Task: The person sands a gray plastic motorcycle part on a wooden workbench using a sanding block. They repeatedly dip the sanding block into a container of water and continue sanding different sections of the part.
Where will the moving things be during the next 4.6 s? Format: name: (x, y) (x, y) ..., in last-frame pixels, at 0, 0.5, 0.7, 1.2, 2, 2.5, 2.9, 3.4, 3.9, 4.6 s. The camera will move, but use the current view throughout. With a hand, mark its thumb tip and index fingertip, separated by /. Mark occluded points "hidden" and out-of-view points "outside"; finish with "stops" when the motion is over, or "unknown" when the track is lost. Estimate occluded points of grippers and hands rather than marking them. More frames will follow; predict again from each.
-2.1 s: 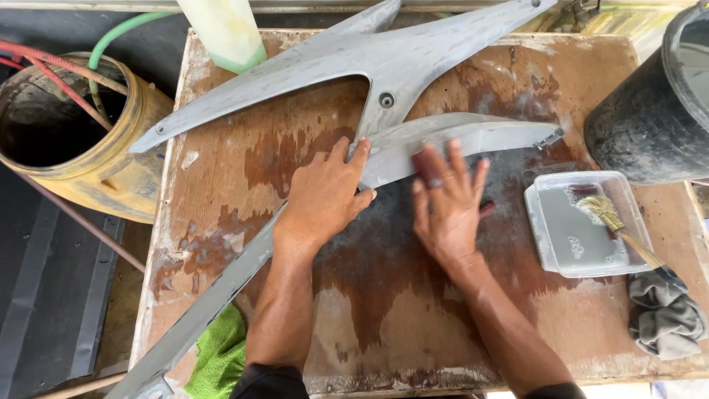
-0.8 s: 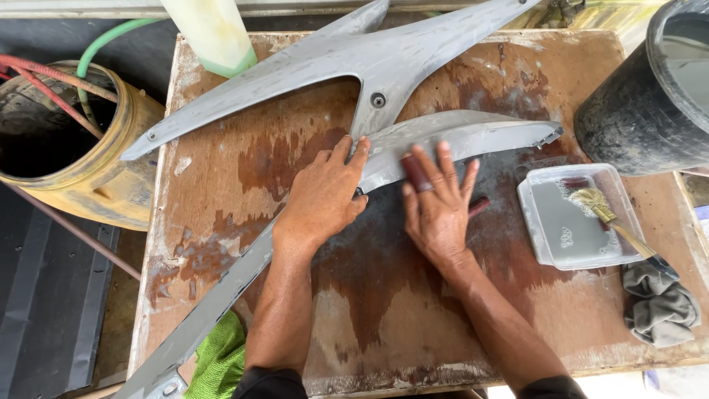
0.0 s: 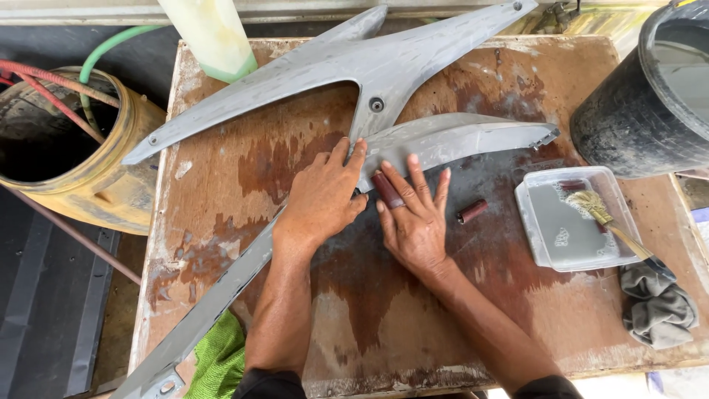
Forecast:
maroon sandpaper roll: (387, 188) (415, 170) (424, 168) (460, 160) (458, 168) (464, 164) (464, 165) (439, 176) (445, 170) (401, 193)
right hand: (379, 201)/(377, 175) (406, 179)/(406, 153) (415, 178)/(417, 152) (447, 170)/(450, 148) (447, 177)/(450, 149) (450, 175)/(456, 147) (451, 175)/(455, 147) (427, 185)/(428, 158) (434, 180)/(432, 153) (392, 204)/(390, 176)

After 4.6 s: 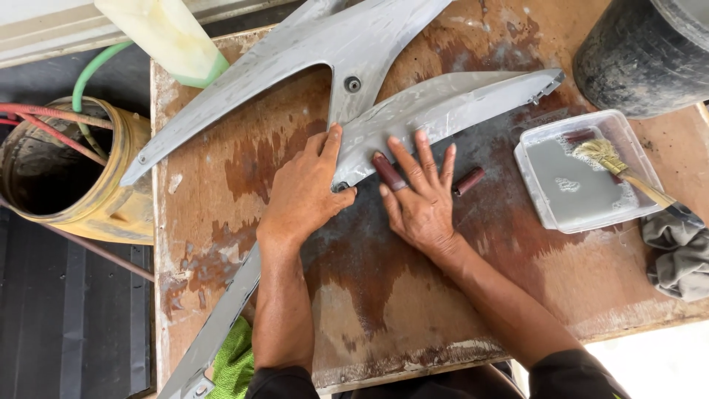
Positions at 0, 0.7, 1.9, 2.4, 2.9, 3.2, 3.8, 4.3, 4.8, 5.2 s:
maroon sandpaper roll: (388, 172) (371, 185) (422, 149) (441, 140) (443, 141) (471, 124) (442, 144) (454, 139) (434, 152) (439, 148)
right hand: (380, 185)/(373, 156) (366, 196)/(356, 170) (411, 162)/(409, 133) (429, 150)/(430, 121) (432, 154)/(431, 125) (458, 138)/(460, 109) (433, 157)/(429, 129) (445, 150)/(441, 123) (424, 162)/(418, 139) (431, 156)/(425, 134)

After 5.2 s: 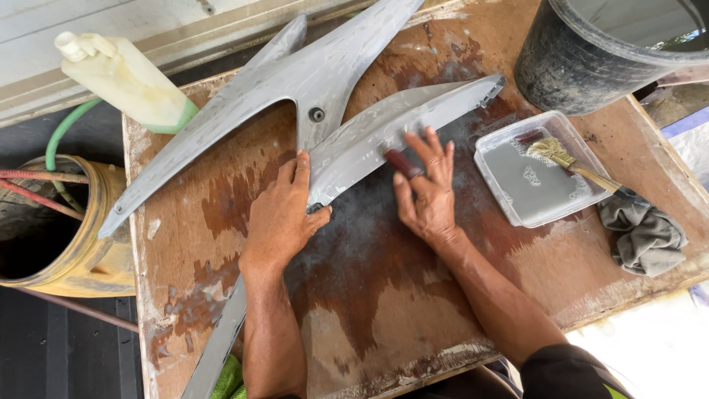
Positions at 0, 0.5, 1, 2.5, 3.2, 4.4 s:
long curved gray plastic motorcycle panel: (322, 176) (323, 177) (323, 177) (326, 181) (326, 182) (317, 190)
maroon sandpaper roll: (401, 163) (411, 148) (391, 164) (380, 161) (397, 144) (428, 136)
left hand: (326, 212)/(301, 157) (324, 213)/(300, 157) (324, 214)/(302, 159) (324, 215)/(303, 159) (324, 218)/(303, 162) (319, 230)/(293, 172)
right hand: (395, 171)/(387, 152) (404, 160)/(399, 138) (383, 175)/(374, 154) (375, 171)/(369, 149) (391, 156)/(391, 153) (422, 151)/(412, 135)

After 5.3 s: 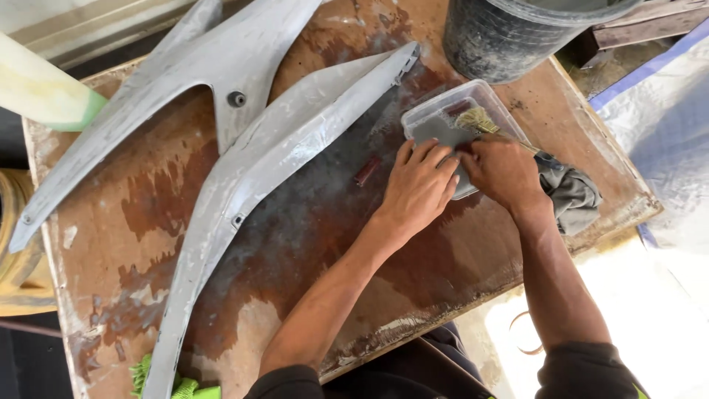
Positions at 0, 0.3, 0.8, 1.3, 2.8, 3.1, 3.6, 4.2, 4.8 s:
long curved gray plastic motorcycle panel: (244, 181) (244, 181) (244, 181) (244, 181) (252, 172) (253, 169) (255, 167) (238, 165) (246, 165)
maroon sandpaper roll: (465, 147) (465, 154) (461, 150) (400, 128) (314, 144) (314, 145) (304, 160) (306, 146) (300, 138)
left hand: (456, 177)/(456, 161) (452, 173)/(443, 165) (452, 173)/(438, 166) (387, 158)/(380, 141) (255, 211)/(235, 143) (255, 207)/(235, 142) (260, 203)/(234, 141) (231, 187)/(215, 146) (264, 218)/(219, 135)
right hand: (462, 160)/(480, 166) (456, 163)/(467, 164) (458, 159)/(469, 162) (397, 137)/(397, 139) (302, 163)/(302, 134) (306, 161)/(302, 133) (296, 170)/(289, 151) (304, 160)/(299, 154) (296, 153)/(290, 129)

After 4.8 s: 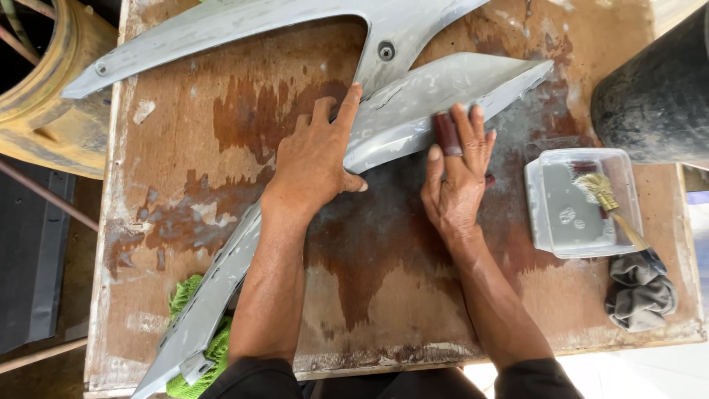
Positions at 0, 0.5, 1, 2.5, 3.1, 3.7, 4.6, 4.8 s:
long curved gray plastic motorcycle panel: (366, 133) (368, 136) (372, 134) (361, 130) (377, 132) (367, 126) (339, 134) (337, 132)
maroon sandpaper roll: (446, 133) (437, 138) (474, 125) (470, 126) (456, 137) (431, 135) (378, 154) (349, 175)
left hand: (355, 195)/(355, 88) (354, 181)/(363, 90) (355, 181)/(366, 89) (362, 175)/(345, 98) (371, 177)/(368, 97) (367, 165)/(357, 91) (335, 193)/(312, 110) (330, 193)/(312, 108)
right hand: (434, 147)/(438, 118) (427, 152)/(428, 121) (463, 139)/(467, 109) (456, 140)/(462, 108) (443, 149)/(442, 126) (418, 148)/(420, 123) (365, 168)/(364, 135) (341, 186)/(333, 159)

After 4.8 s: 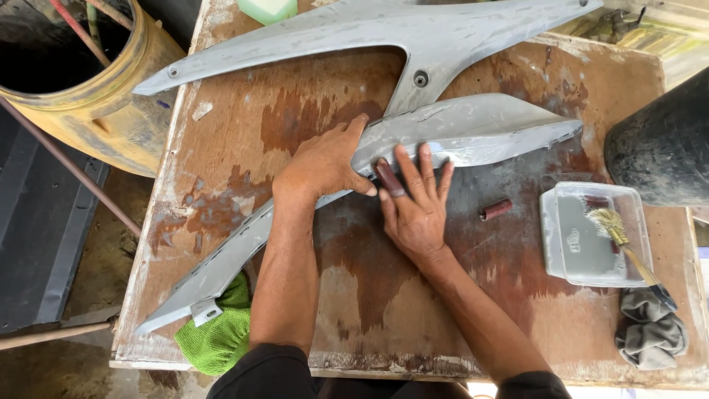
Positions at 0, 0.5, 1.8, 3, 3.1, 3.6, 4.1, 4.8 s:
long curved gray plastic motorcycle panel: (380, 142) (387, 142) (397, 140) (400, 138) (403, 137) (406, 137) (404, 136) (414, 138)
maroon sandpaper roll: (389, 178) (426, 164) (410, 169) (417, 171) (451, 159) (454, 156) (421, 171) (419, 170)
left hand: (368, 194)/(361, 119) (372, 193)/(365, 115) (381, 182)/(386, 107) (383, 179)/(381, 102) (386, 179)/(382, 102) (389, 177)/(384, 101) (391, 179)/(391, 103) (397, 180)/(408, 107)
right hand: (380, 187)/(377, 162) (414, 174)/(417, 146) (399, 179)/(397, 153) (408, 180)/(407, 154) (437, 165)/(441, 138) (442, 165)/(447, 138) (412, 181)/(411, 155) (409, 179)/(411, 152)

